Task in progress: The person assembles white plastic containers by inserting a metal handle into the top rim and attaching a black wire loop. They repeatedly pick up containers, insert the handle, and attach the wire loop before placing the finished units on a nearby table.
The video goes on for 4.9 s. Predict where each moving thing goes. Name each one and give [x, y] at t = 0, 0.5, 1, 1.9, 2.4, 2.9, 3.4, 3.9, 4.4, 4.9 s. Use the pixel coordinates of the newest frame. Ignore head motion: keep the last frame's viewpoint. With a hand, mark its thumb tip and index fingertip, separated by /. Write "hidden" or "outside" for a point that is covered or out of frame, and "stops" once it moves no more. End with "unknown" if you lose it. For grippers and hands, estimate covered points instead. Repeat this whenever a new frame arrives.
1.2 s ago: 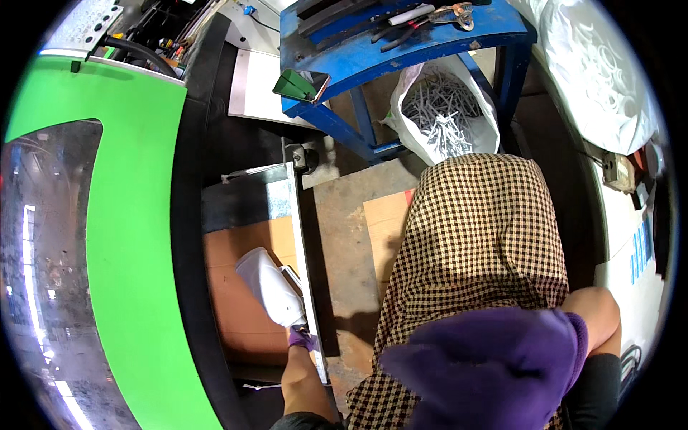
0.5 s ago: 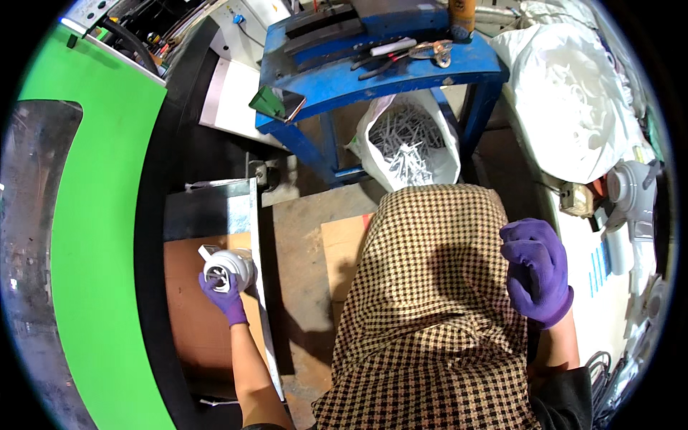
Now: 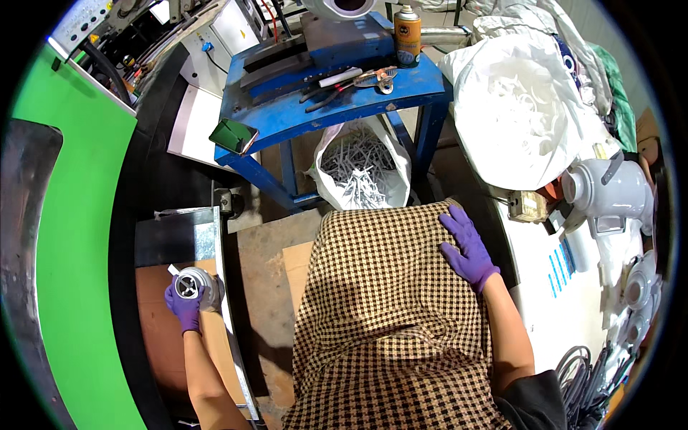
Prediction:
white plastic jug with handle: [198, 288] [194, 286] [306, 248] [354, 172] [313, 226] [308, 232] [327, 232] [338, 232] [380, 237] [382, 237]
cross-shaped plastic sprue: [188, 286] [192, 287] [357, 267] hidden hidden hidden hidden hidden hidden hidden
left hand: [203, 289]/[176, 275] [205, 287]/[180, 275] [360, 270]/[341, 245] [378, 193]/[346, 160] [336, 270]/[281, 229] [363, 260]/[354, 226] [383, 267]/[371, 238] [387, 267]/[378, 235] [372, 334]/[383, 325] [379, 339]/[395, 333]
right hand: [444, 247]/[445, 218] [458, 250]/[462, 220] [355, 308]/[344, 273] [467, 175]/[471, 157] [513, 131]/[516, 131] [365, 269]/[353, 260] [363, 280]/[363, 271] [368, 284]/[363, 274] [542, 283]/[551, 276] [545, 285]/[549, 284]

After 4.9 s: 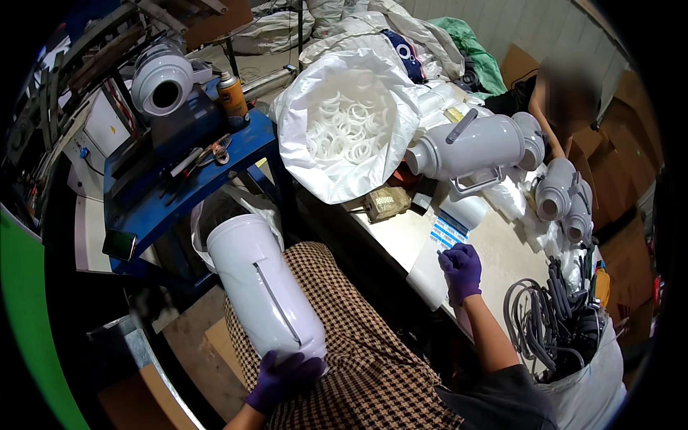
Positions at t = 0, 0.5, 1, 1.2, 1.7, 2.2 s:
white plastic jug with handle: [267, 290] [272, 291] [236, 301] [194, 308] [107, 248] [152, 68]
white plastic jug with printed logo: [162, 78] [162, 78] [162, 78] [162, 78] [268, 212] [272, 321]
small blue and white sticker: [443, 252] [253, 243] [238, 241] hidden hidden hidden
left hand: [311, 375]/[320, 365] [289, 354]/[306, 347] [255, 380]/[215, 357] [204, 390]/[185, 365] [120, 347]/[95, 317] [178, 110]/[190, 84]
right hand: [444, 257]/[447, 254] [256, 237]/[262, 236] [258, 223]/[261, 212] [198, 163]/[190, 126] [366, 220]/[382, 198] [275, 282]/[242, 246]

